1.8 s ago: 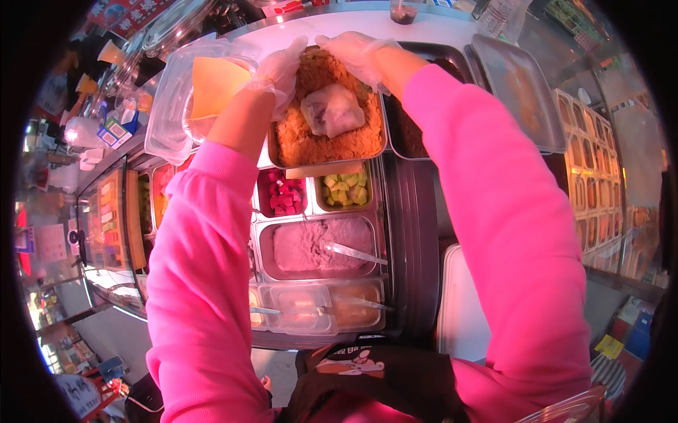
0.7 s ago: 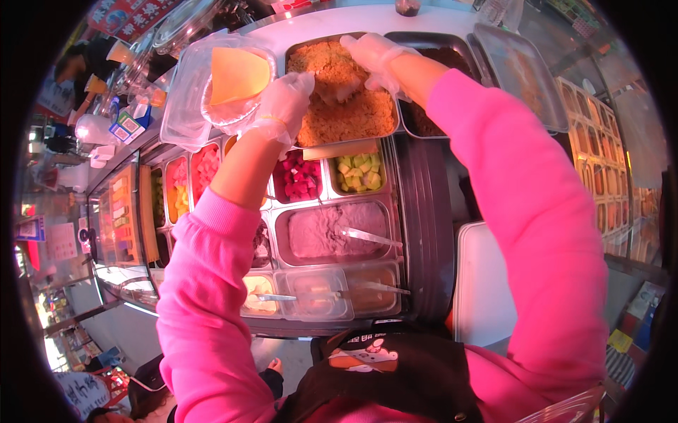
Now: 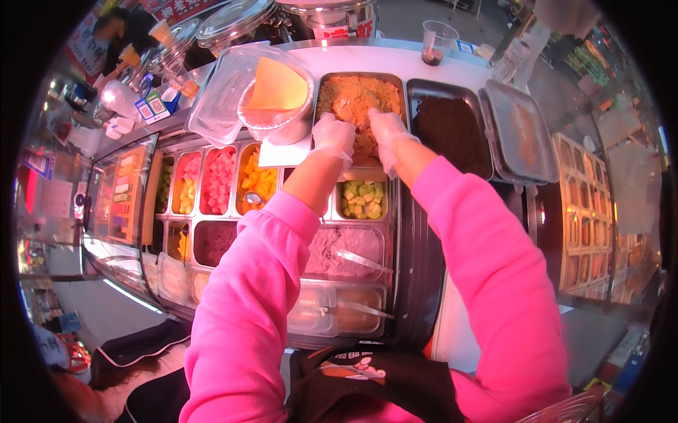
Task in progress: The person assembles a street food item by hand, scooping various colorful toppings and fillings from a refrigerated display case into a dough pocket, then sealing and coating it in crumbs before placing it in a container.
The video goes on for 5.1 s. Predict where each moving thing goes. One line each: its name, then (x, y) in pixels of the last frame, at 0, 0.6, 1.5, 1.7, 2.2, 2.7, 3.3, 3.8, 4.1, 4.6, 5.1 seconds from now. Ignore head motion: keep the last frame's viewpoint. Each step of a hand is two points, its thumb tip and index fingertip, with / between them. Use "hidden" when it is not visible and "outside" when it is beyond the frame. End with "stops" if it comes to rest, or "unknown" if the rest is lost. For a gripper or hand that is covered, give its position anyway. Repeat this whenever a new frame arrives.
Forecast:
filled dough ball: (358, 104) (365, 104) hidden hidden (377, 118) (371, 115) (363, 114) stops
left hand: (346, 128)/(338, 121) (342, 133)/(340, 132) (358, 89)/(345, 83) (375, 105)/(361, 97) (343, 92)/(353, 98) (335, 88)/(355, 91) (336, 89)/(344, 86) (336, 92)/(347, 91) (341, 88)/(342, 85) (339, 97)/(348, 100) (341, 92)/(356, 102)
right hand: (366, 116)/(373, 128) (372, 89)/(380, 95) (381, 85)/(369, 91) (380, 90)/(367, 102) (388, 83)/(384, 89) (389, 85)/(382, 92) (384, 76)/(375, 76) (378, 82)/(374, 85) (371, 81)/(366, 81) (346, 95)/(346, 104) (370, 95)/(359, 101)

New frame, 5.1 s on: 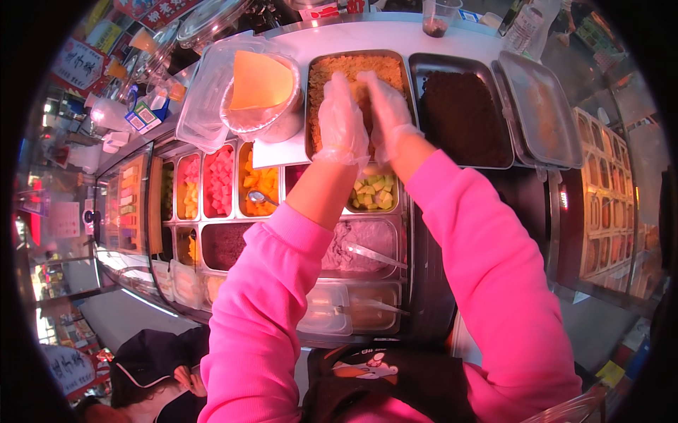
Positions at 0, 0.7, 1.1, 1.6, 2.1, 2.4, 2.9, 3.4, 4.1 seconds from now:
filled dough ball: (361, 100) (351, 94) (338, 73) (384, 71) (298, 36) (260, 78) (262, 97) (267, 103) (267, 103)
yellow paper wrapper: (260, 81) (260, 81) (260, 81) (260, 81) (256, 80) (246, 94) (247, 87) (238, 95) (238, 95)
clear plastic bag: (260, 114) (260, 114) (260, 114) (260, 114) (260, 114) (260, 114) (260, 114) (275, 105) (256, 111)
left hand: (331, 77)/(352, 85) (308, 72)/(343, 63) (283, 59)/(323, 49) (329, 18)/(350, 25) (281, 110)/(269, 89) (279, 115)/(272, 118) (273, 123)/(265, 132) (242, 118)/(242, 125) (231, 112)/(226, 119)
right hand: (368, 76)/(357, 83) (352, 55)/(343, 70) (367, 13)/(361, 27) (420, 51)/(378, 45) outside/(284, 13) (244, 46)/(249, 60) (235, 75)/(250, 78) (284, 57)/(290, 55) (278, 89)/(267, 74)

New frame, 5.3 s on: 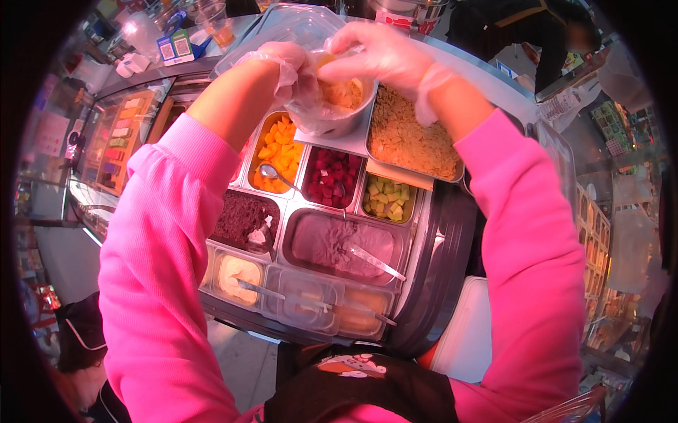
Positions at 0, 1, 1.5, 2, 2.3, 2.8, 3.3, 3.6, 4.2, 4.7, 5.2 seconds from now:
filled dough ball: (341, 93) (191, 121) (136, 380) (141, 385) (137, 390) (127, 406) hidden hidden hidden hidden hidden
yellow paper wrapper: (336, 80) (173, 122) (128, 390) (136, 388) (133, 390) (123, 403) hidden hidden hidden hidden hidden
clear plastic bag: (333, 93) (162, 151) (126, 392) (133, 386) (128, 388) (124, 405) hidden hidden hidden hidden hidden
left hand: (312, 64)/(313, 71) (229, 374)/(230, 360) (220, 413)/(232, 418) outside outside (141, 399)/(145, 398) (129, 397)/(122, 360) (141, 400)/(144, 368) (130, 350)/(154, 327) (206, 333)/(217, 333) (207, 347)/(207, 341)

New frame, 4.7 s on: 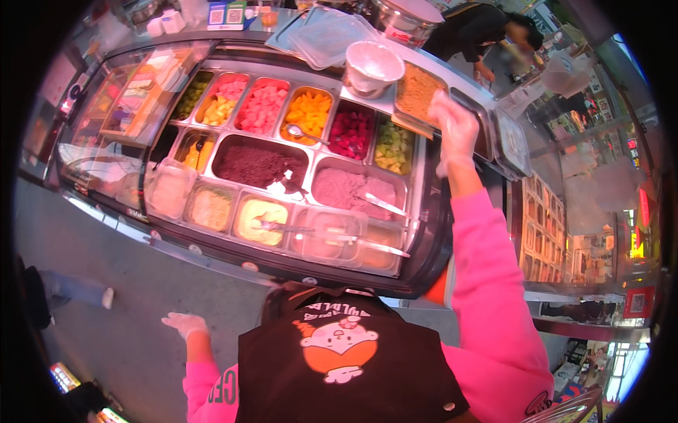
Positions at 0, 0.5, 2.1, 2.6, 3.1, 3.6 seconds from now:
left hand: (212, 290)/(220, 297) (212, 306)/(211, 302) (230, 279)/(236, 270) (227, 246)/(234, 244) (261, 236)/(263, 234) (347, 285)/(343, 279)
right hand: (435, 111)/(434, 101) (446, 105)/(443, 100) (242, 322)/(241, 321) (233, 295)/(229, 288) (290, 317)/(287, 311) (367, 351)/(362, 333)

